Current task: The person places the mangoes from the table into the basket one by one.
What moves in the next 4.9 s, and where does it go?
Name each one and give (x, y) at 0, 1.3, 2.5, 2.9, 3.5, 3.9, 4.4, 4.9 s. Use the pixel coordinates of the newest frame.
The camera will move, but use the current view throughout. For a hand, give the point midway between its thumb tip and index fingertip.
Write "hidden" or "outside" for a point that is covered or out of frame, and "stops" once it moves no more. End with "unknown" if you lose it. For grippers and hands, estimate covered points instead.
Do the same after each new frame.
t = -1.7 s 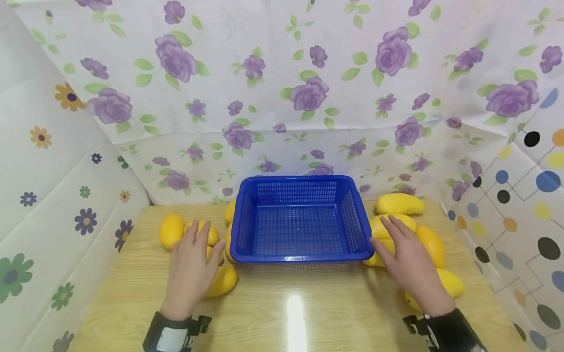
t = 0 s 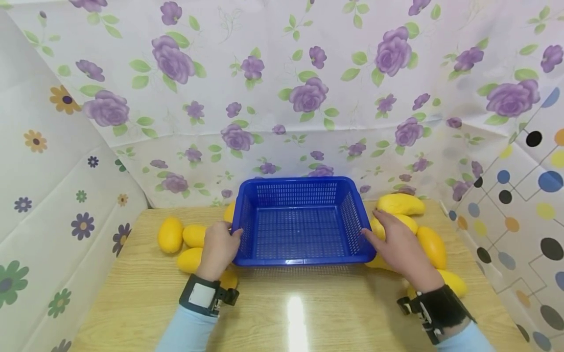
wrinkled yellow mango: (400, 204) (400, 204) (397, 197) (392, 190) (353, 178) (321, 186) (315, 196) (312, 203)
right hand: (363, 219) (392, 193) (392, 198) (389, 191) (350, 179) (319, 186) (314, 195) (311, 203)

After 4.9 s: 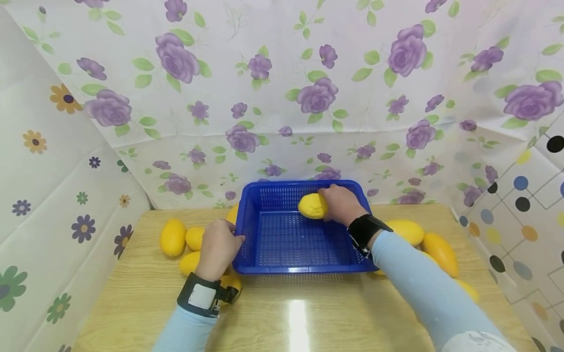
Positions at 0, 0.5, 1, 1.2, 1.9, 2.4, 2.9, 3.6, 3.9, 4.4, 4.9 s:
right hand: (317, 206) (315, 212) (314, 212) (314, 211) (320, 204) (343, 193) (380, 200) (389, 228) stops

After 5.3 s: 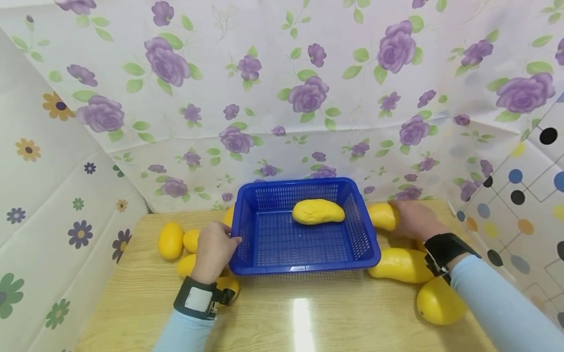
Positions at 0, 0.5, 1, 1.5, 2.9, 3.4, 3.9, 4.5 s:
smooth yellow mango: (387, 217) (391, 198) (383, 183) (348, 181) (321, 221) (319, 227) (318, 232) (317, 235)
right hand: (383, 219) (391, 198) (381, 185) (350, 182) (323, 218) (322, 224) (320, 229) (318, 233)

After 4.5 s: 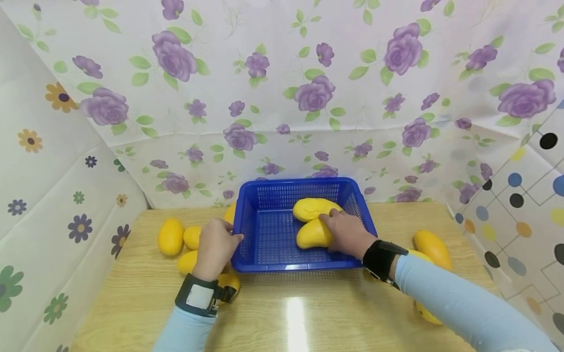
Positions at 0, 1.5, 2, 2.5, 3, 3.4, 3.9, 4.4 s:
smooth yellow mango: (320, 234) (336, 237) stops
orange-yellow mango: (433, 249) (433, 249) (433, 249) (433, 249) (435, 250) (436, 250) (434, 244) (431, 230)
right hand: (320, 232) (340, 197) (395, 192) (421, 227) unknown

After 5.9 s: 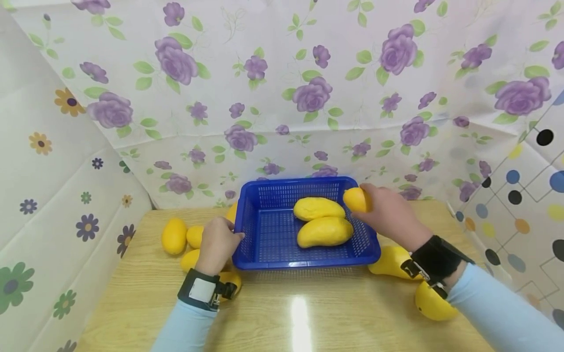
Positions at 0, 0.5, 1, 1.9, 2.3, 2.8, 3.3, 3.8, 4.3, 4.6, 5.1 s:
orange-yellow mango: (361, 204) (338, 225) (330, 240) (330, 247) (330, 247) stops
right hand: (351, 201) (328, 223) (321, 239) (322, 241) (323, 242) (323, 241) (326, 239) (347, 215) (382, 213) (391, 233) (387, 250)

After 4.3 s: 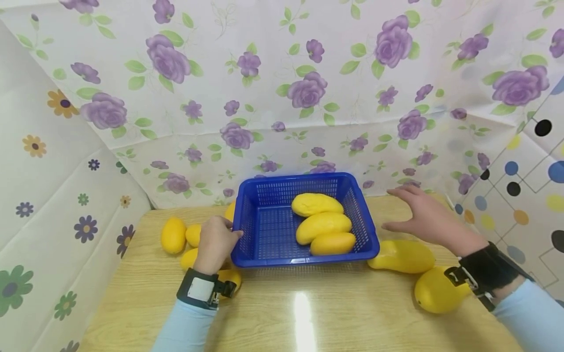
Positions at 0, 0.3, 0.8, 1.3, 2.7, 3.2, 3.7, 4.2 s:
long yellow mango: (402, 256) (402, 256) (402, 256) (397, 250) (396, 237) (394, 216) (387, 190) (348, 174)
right hand: (380, 208) (389, 228) (385, 245) (386, 250) (391, 239) (394, 218) (386, 194) (347, 178)

